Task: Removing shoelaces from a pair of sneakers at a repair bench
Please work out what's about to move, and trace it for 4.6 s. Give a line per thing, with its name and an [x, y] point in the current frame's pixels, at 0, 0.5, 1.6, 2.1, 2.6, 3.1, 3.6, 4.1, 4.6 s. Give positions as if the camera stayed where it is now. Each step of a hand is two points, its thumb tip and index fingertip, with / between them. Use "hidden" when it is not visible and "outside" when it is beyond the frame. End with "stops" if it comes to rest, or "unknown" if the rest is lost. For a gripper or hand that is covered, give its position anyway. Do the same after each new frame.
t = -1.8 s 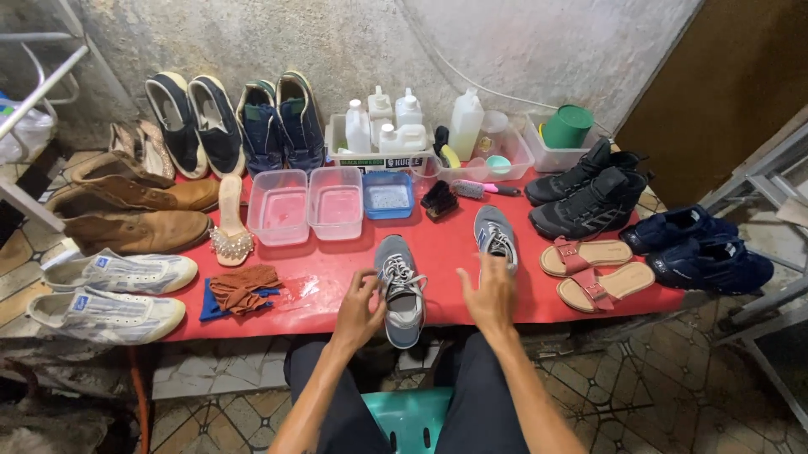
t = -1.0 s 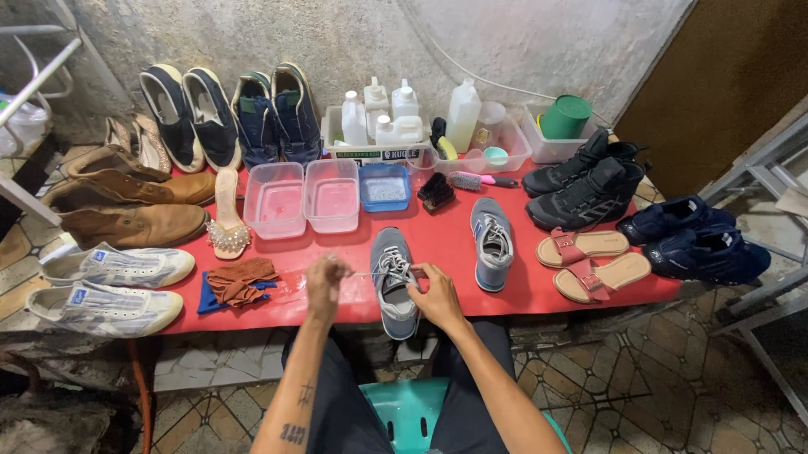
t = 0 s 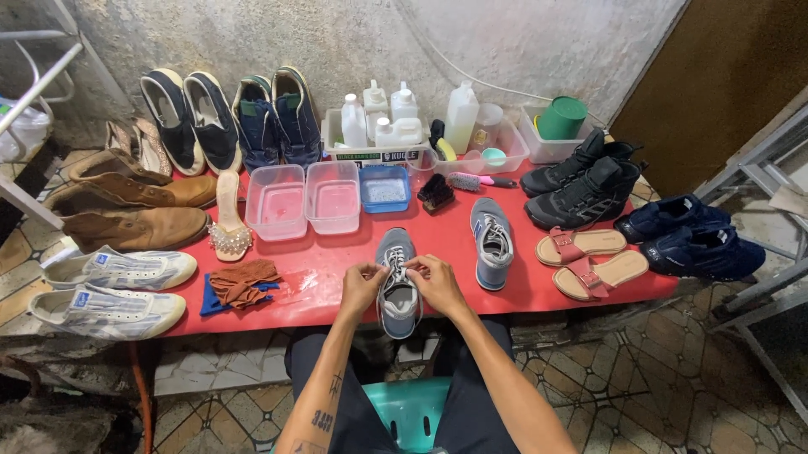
left hand: [392, 270]/[388, 269] [389, 282]/[385, 275] [387, 280]/[386, 276] [388, 281]/[387, 275] [388, 283]/[387, 276] [383, 285]/[387, 267] stops
right hand: [406, 271]/[402, 264] [388, 268]/[379, 265] [412, 221]/[409, 214] [391, 261]/[390, 263] [399, 214]/[400, 214] [415, 271]/[413, 268] [403, 271]/[400, 266] [415, 256]/[414, 257] [407, 274]/[406, 266]

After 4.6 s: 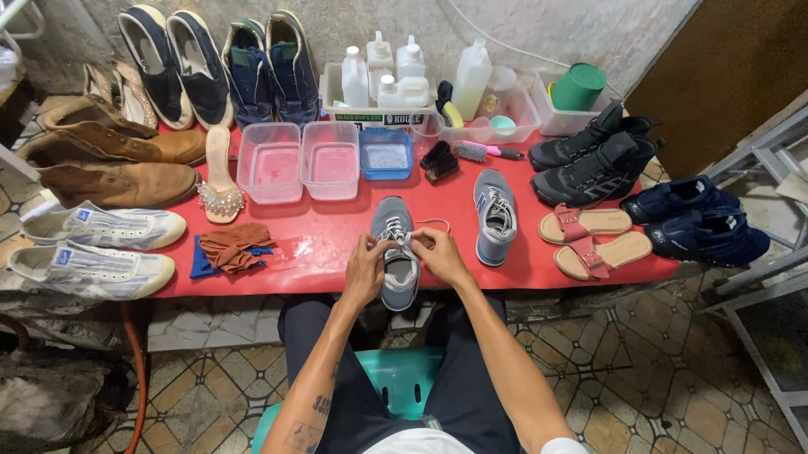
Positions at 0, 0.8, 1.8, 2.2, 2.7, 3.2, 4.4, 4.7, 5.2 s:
light gray shoelace: [400, 235] [401, 234] [402, 232] [404, 233] [411, 228] [425, 223] [391, 242] [390, 242] [392, 235]
left hand: [379, 259]/[397, 248] [378, 260]/[401, 239] [380, 261]/[403, 239] [380, 260]/[402, 239] [380, 257]/[401, 238] [379, 259]/[402, 238] [384, 251]/[381, 243] [383, 248]/[381, 240] [387, 244]/[390, 238]
right hand: [408, 246]/[406, 238] [406, 244]/[407, 237] [413, 235]/[417, 239] [422, 226]/[421, 224] [401, 248]/[405, 236] [466, 208]/[463, 207] [383, 235]/[382, 237] [384, 228]/[386, 231] [390, 232]/[382, 232]

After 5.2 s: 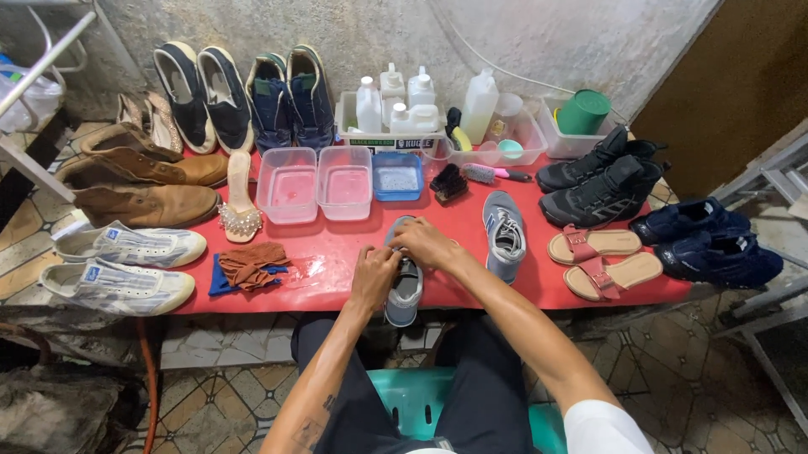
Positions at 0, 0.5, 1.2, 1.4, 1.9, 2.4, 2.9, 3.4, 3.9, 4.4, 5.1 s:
light gray shoelace: [403, 255] [420, 240] [409, 245] [423, 240] [434, 247] [408, 244] [394, 251] [409, 249] [399, 247] [378, 255] [400, 247]
right hand: [400, 252]/[393, 251] [441, 213]/[442, 205] [412, 228]/[412, 225] [440, 200]/[439, 199] [476, 232]/[477, 233] [392, 186]/[382, 178] [396, 234]/[393, 230] [435, 236]/[433, 235] [426, 175]/[428, 167] [366, 229]/[369, 228] [417, 237]/[415, 240]

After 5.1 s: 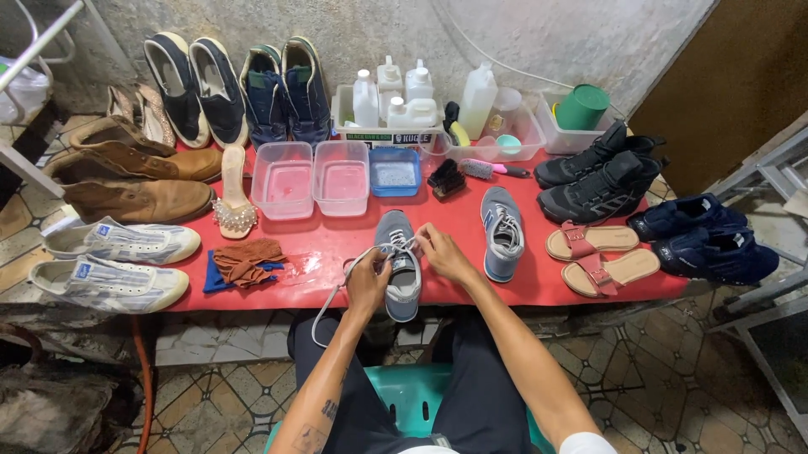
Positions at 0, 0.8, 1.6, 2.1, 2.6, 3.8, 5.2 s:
left hand: [391, 264]/[389, 258] [389, 266]/[387, 259] [388, 265]/[388, 259] [388, 262]/[386, 258] [387, 263]/[386, 259] [374, 268]/[369, 265] [463, 197]/[456, 186]
right hand: [416, 235]/[414, 238] [430, 233]/[429, 232] [419, 245]/[418, 240] [436, 241]/[442, 244] [420, 244]/[419, 240] [419, 250]/[419, 248] [333, 264]/[320, 255]

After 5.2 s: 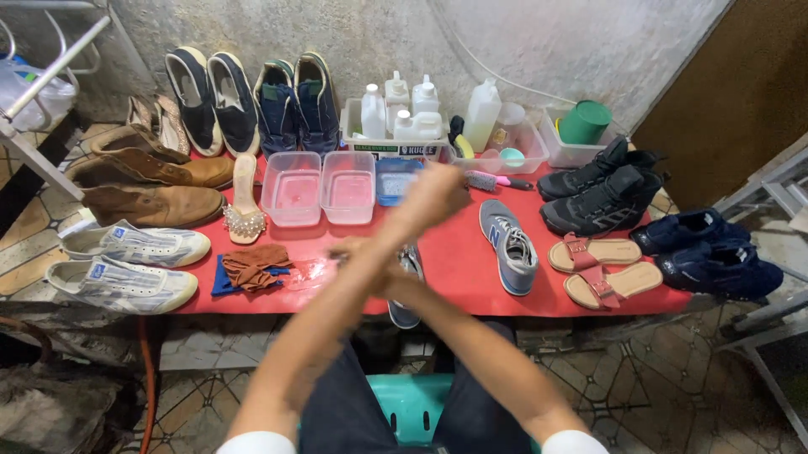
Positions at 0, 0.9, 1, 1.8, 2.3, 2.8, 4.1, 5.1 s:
left hand: [466, 205]/[459, 194] [393, 256]/[393, 250] [394, 255]/[394, 250] [401, 255]/[401, 251] [404, 251]/[404, 245] [421, 264]/[406, 246] [422, 268]/[404, 251] [421, 269]/[404, 254]
right hand: [339, 266]/[327, 257] [417, 262]/[418, 261] [425, 246]/[425, 254] [407, 246]/[409, 245] [410, 253]/[410, 246] [413, 251]/[414, 244] [406, 250]/[410, 247] [417, 247]/[416, 246]

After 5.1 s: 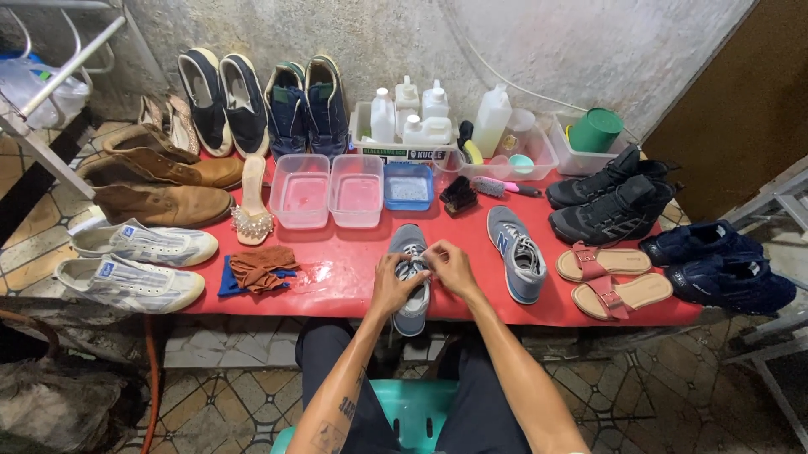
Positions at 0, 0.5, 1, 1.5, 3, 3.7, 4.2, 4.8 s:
light gray shoelace: [413, 260] [447, 247] [418, 254] [411, 265] [405, 263] [423, 247] [413, 254] [411, 258]
left hand: [429, 277]/[411, 261] [429, 275]/[410, 260] [403, 267]/[399, 264] stops
right hand: [425, 254]/[424, 253] [515, 227]/[524, 215] [412, 261]/[408, 250] [411, 260]/[408, 261] [403, 259]/[394, 261] [449, 216]/[445, 211] [414, 231]/[413, 232] [357, 215]/[349, 208]

